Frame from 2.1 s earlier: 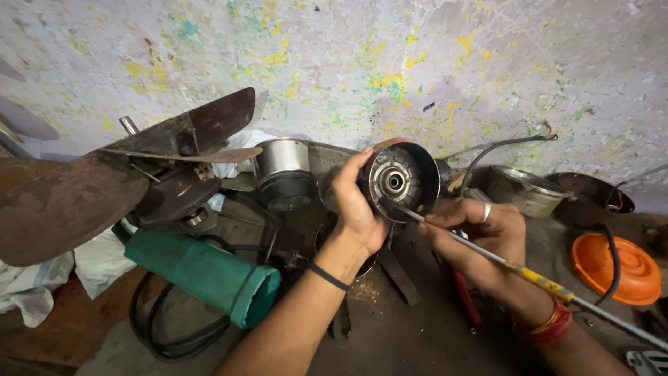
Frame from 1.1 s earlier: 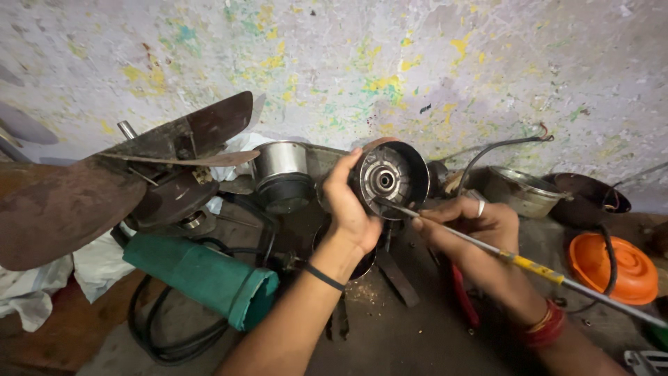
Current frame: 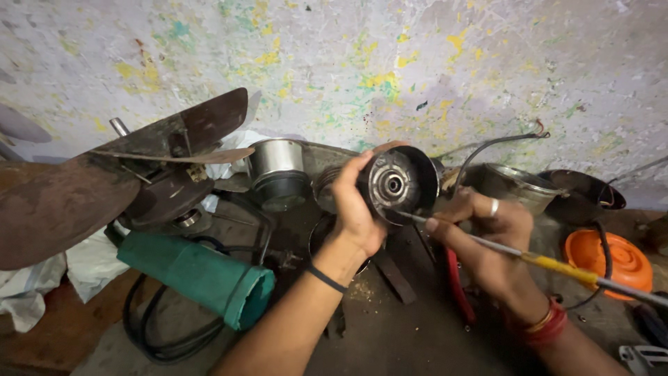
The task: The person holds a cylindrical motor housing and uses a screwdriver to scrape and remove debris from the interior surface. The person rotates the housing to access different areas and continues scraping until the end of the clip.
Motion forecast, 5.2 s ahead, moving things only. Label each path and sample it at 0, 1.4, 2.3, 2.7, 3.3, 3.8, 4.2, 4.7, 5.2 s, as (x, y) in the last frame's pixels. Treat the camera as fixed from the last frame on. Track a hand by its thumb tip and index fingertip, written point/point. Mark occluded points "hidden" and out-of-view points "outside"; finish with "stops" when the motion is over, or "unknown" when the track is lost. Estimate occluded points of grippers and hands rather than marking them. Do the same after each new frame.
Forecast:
long screwdriver with yellow label: (561, 268) (505, 295) (521, 296) (511, 296) (507, 308) (517, 293) (530, 280) (530, 291) (525, 288)
left hand: (363, 152)/(393, 148) (359, 150)/(395, 142) (361, 153)/(405, 148) (364, 153)/(406, 150) (369, 155)/(407, 155) stops
right hand: (430, 219)/(441, 226) (423, 220)/(420, 210) (431, 224)/(425, 215) (434, 216)/(429, 207) (432, 218)/(429, 207) (438, 212)/(434, 204) stops

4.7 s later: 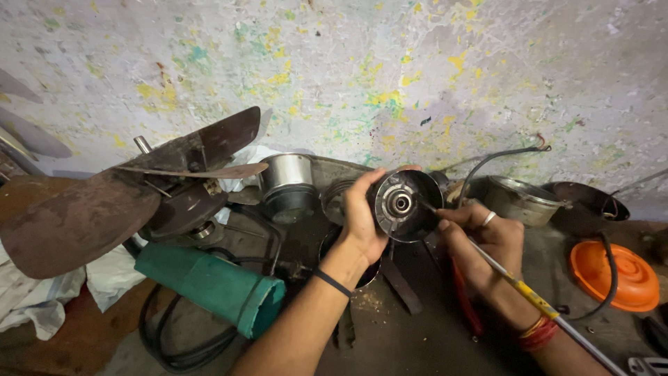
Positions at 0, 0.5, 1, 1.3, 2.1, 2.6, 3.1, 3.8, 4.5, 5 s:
left hand: (376, 170)/(415, 170) (376, 168)/(415, 169) (376, 171)/(414, 172) (376, 168)/(415, 169) (390, 166)/(430, 168) (392, 174)/(423, 179) stops
right hand: (447, 221)/(441, 216) (446, 222)/(439, 217) (446, 222)/(439, 220) (444, 223)/(437, 218) (449, 218)/(446, 208) (443, 228)/(441, 216) (436, 234)/(433, 221) (437, 230)/(435, 217) stops

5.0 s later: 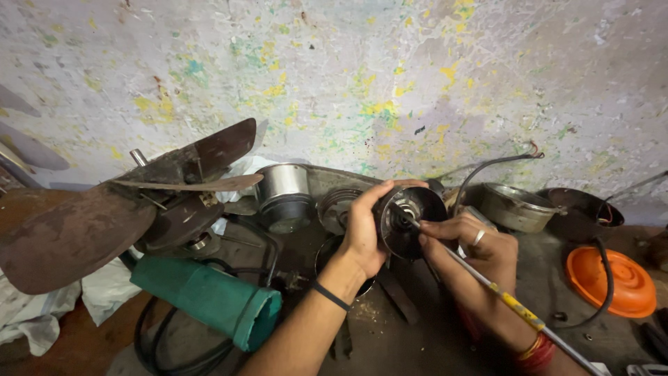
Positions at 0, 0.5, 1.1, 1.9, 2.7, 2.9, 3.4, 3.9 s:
long screwdriver with yellow label: (523, 312) (519, 318) (538, 319) (558, 304) (553, 296) (558, 300) (542, 311) (547, 313)
left hand: (387, 182)/(422, 186) (387, 181)/(421, 185) (396, 185)/(429, 190) (400, 189)/(434, 193) (400, 187)/(432, 194) (401, 186)/(432, 194) (395, 184)/(426, 190) (392, 182)/(422, 188)
right hand: (428, 238)/(428, 226) (429, 239)/(430, 231) (439, 242)/(436, 234) (447, 235)/(445, 233) (441, 239)/(438, 236) (445, 236)/(443, 235) (436, 244)/(435, 244) (442, 242)/(439, 241)

